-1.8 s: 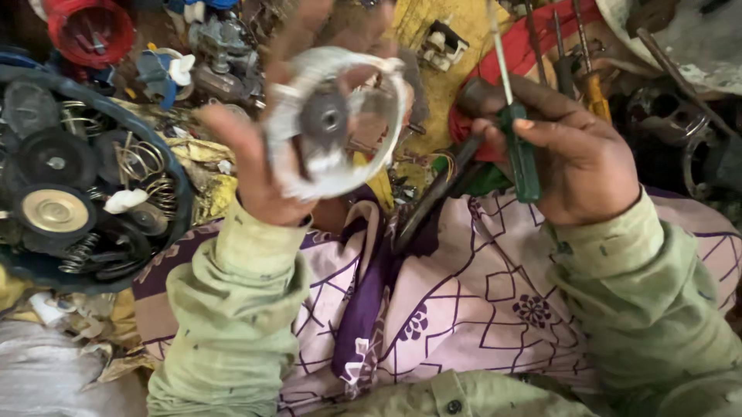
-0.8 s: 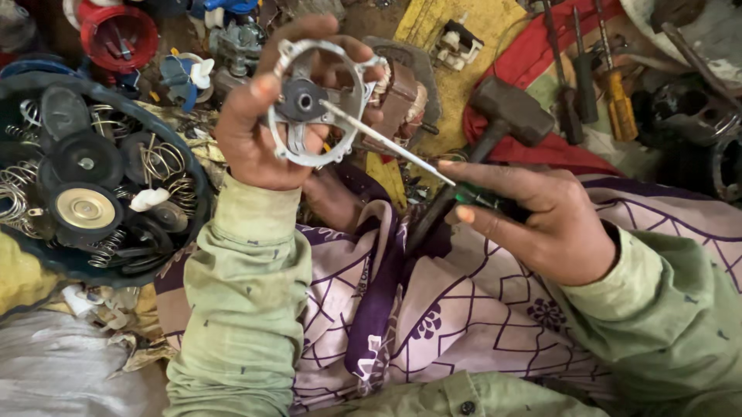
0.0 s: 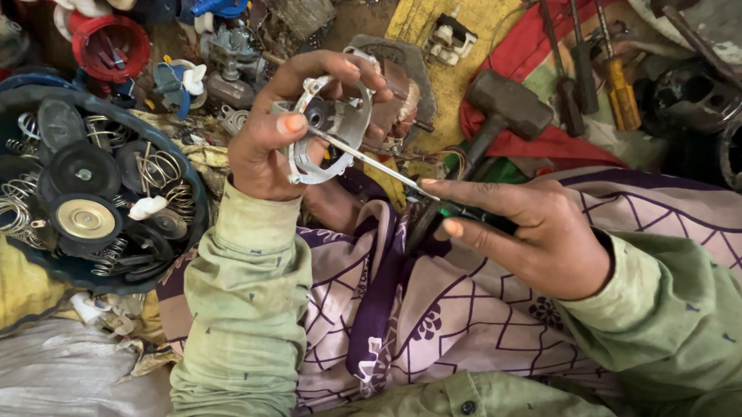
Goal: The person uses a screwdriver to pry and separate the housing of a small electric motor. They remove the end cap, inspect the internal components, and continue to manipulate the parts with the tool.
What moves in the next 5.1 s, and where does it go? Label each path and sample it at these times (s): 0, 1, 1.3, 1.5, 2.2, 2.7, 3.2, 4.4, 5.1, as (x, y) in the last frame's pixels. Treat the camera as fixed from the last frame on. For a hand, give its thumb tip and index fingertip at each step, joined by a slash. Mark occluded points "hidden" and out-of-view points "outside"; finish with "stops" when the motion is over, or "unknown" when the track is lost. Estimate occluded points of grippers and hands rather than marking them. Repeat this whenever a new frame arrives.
round silver motor end cap: (328, 129) (339, 146) (330, 167) (286, 212) (252, 333) (250, 320) (259, 319) (263, 313) (261, 276)
green-handled screwdriver: (422, 191) (434, 215) (415, 219) (390, 307) (325, 403) (353, 350) (321, 406) outside (355, 374)
left hand: (296, 122)/(347, 83) (312, 102)/(372, 111) (284, 114)/(358, 116) (211, 155)/(287, 152) (173, 282)/(240, 299) (151, 265)/(222, 268) (148, 262)/(224, 263) (126, 240)/(233, 269) (127, 219)/(239, 227)
right hand: (452, 229)/(435, 184) (469, 239)/(432, 209) (474, 276)/(435, 222) (421, 345)/(394, 293) outside/(341, 414) (383, 389)/(465, 385) outside outside (424, 416)/(413, 386)

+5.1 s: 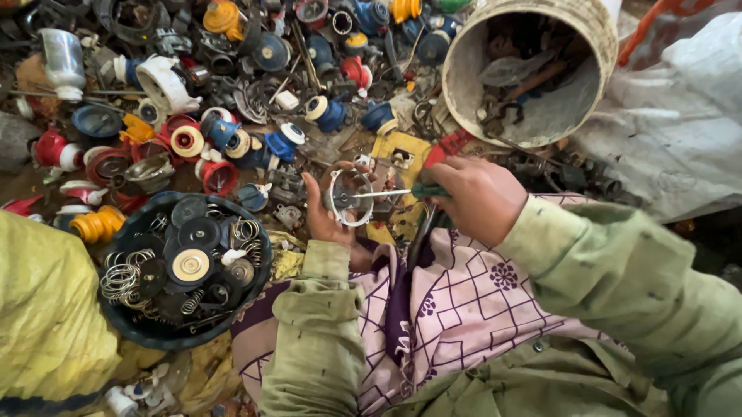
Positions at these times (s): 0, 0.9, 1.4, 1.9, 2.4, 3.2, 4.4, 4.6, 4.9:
round silver motor end cap: (350, 197) (350, 130) (359, 137) (411, 168) (414, 176) (412, 176) (399, 169) stops
green-handled screwdriver: (406, 191) (432, 150) (433, 156) (434, 186) (429, 191) (430, 174) (453, 146) (452, 145) (446, 150)
left hand: (298, 170)/(348, 161) (302, 130)/(343, 124) (299, 139)/(353, 130) (382, 159)/(418, 167) (391, 160)/(423, 169) (396, 162)/(415, 173) (361, 160)/(411, 161) (357, 159)/(408, 155) (357, 158)/(408, 155)
right hand: (438, 203)/(428, 181) (430, 155)/(436, 155) (427, 165)/(427, 158) (416, 189)/(416, 172) (418, 200)/(420, 190) (417, 195)/(418, 185) (431, 164)/(436, 157) (431, 159)/(435, 157) (428, 163)/(430, 162)

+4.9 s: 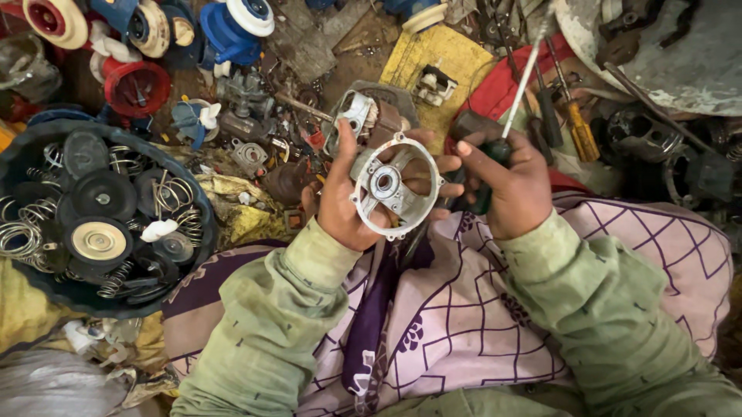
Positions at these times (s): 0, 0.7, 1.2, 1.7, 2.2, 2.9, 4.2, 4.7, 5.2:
round silver motor end cap: (397, 186) (413, 161) outside outside hidden hidden hidden hidden hidden
green-handled screwdriver: (508, 130) (471, 122) (474, 125) (475, 121) (478, 119) (473, 121) (467, 124) stops
left hand: (337, 123)/(431, 135) (304, 126)/(398, 102) outside outside (178, 97)/(190, 102) (256, 92)/(256, 91) (261, 96)/(256, 87) (307, 112)/(302, 106) (279, 77)/(287, 93)
right hand: (466, 148)/(471, 142) (435, 136)/(441, 138) (455, 127)/(468, 115) (455, 131)/(466, 123) (442, 135)/(454, 136) (442, 144)/(447, 135) (436, 153)/(440, 149) stops

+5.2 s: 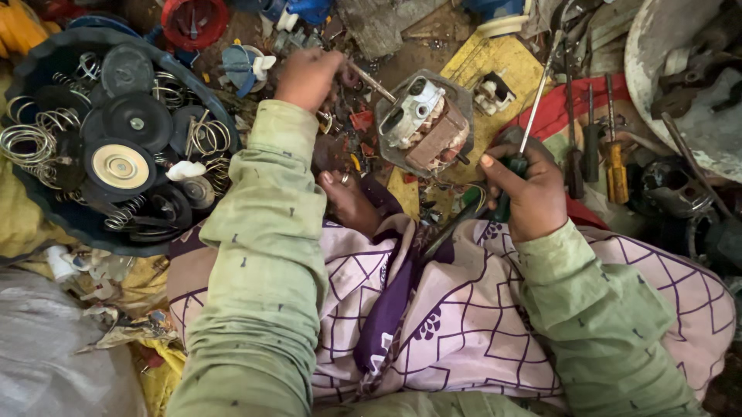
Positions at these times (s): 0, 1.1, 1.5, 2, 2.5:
left hand: (350, 44)/(351, 63) (363, 102)/(366, 73) (349, 52)/(341, 43) (361, 86)/(372, 57) (365, 70)/(357, 66)

